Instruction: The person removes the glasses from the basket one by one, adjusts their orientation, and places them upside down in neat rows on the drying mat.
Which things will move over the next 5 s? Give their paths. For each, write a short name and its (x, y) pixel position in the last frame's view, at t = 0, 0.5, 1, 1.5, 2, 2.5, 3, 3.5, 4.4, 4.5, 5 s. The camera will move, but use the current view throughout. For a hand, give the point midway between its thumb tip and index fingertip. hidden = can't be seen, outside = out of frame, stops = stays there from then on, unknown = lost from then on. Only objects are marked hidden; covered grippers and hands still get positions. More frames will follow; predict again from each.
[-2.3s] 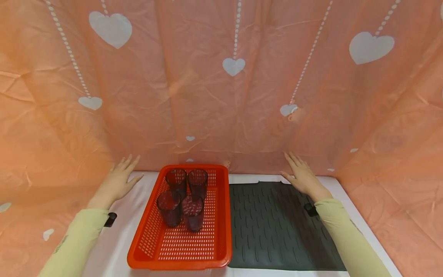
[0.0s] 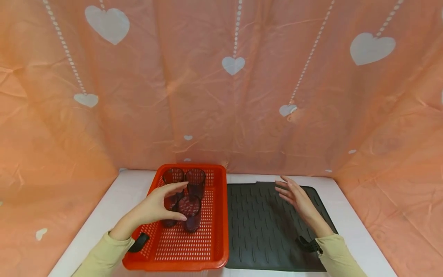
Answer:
translucent dark purple glass: (190, 212) (190, 212) (190, 210) (191, 211) (192, 211) (192, 211) (195, 208) (193, 201) (209, 189) (211, 190) (218, 187)
left hand: (185, 199) (192, 205) (193, 207) (192, 207) (192, 208) (192, 206) (195, 203) (192, 197) (201, 184) (202, 184) (206, 183)
right hand: (282, 179) (280, 183) (280, 183) (278, 182) (273, 183) (270, 184) (269, 184) unknown

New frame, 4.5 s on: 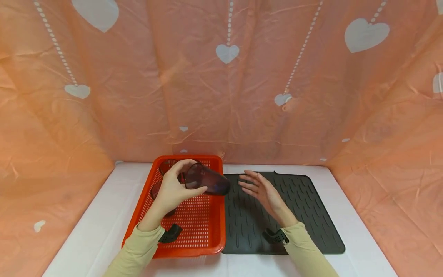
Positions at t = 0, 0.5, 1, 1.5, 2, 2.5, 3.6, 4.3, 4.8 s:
translucent dark purple glass: (207, 180) (214, 178) (222, 178) (226, 179) (228, 178) (231, 179) (245, 180) (256, 178) (267, 176)
left hand: (198, 175) (202, 174) (209, 174) (213, 175) (214, 175) (217, 176) (222, 180) (216, 183) (200, 184)
right hand: (248, 173) (245, 172) (243, 171) (242, 172) (241, 174) (241, 176) (253, 175) (266, 175) (276, 172)

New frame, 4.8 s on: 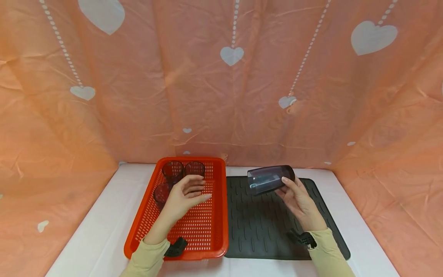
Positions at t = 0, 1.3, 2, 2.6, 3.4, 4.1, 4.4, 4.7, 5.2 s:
translucent dark purple glass: (271, 179) (294, 183) (307, 185) (317, 188) (329, 192) (335, 196) (335, 197) (333, 199) (329, 200)
left hand: (203, 187) (159, 181) (158, 186) (159, 188) (163, 188) stops
right hand: (280, 175) (302, 178) (316, 181) (326, 185) (339, 188) (345, 192) (343, 192) (343, 193) (339, 194)

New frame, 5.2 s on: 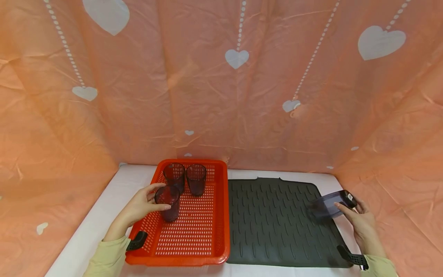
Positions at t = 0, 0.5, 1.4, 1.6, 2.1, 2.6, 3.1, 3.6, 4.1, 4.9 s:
right hand: (342, 199) (338, 197) (329, 193) (329, 193) (329, 195) (326, 196) (328, 196) (334, 190) (339, 187) (334, 189)

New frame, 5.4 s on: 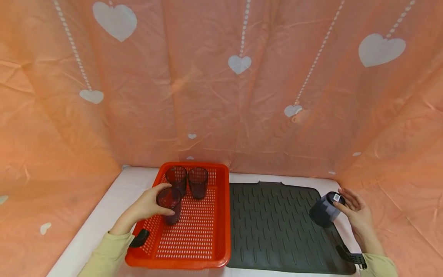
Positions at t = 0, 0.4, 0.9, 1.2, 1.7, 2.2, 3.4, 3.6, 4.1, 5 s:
translucent dark purple glass: (170, 205) (170, 205) (169, 206) (169, 208) (170, 209) (171, 203) (190, 192) (194, 192) (199, 191) (211, 190)
left hand: (170, 199) (171, 199) (170, 201) (171, 202) (171, 204) (170, 196) (174, 186) (176, 187) (179, 186) (192, 184)

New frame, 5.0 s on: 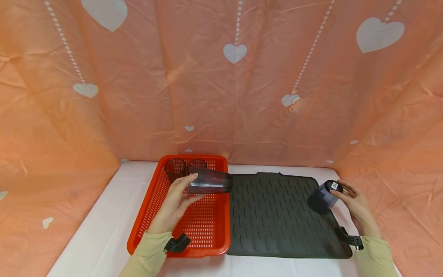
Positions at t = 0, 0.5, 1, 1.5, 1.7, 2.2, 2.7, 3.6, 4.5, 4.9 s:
translucent dark purple glass: (210, 182) (213, 180) (216, 179) (221, 177) (223, 176) (226, 175) (234, 175) (245, 179) (248, 179) (249, 178)
left hand: (191, 177) (195, 175) (199, 175) (202, 172) (206, 172) (210, 170) (217, 170) (228, 174) (232, 174) (232, 174)
right hand: (331, 184) (329, 183) (329, 183) (332, 178) (331, 173) (317, 166) (300, 167) (275, 171) (255, 176) (256, 177)

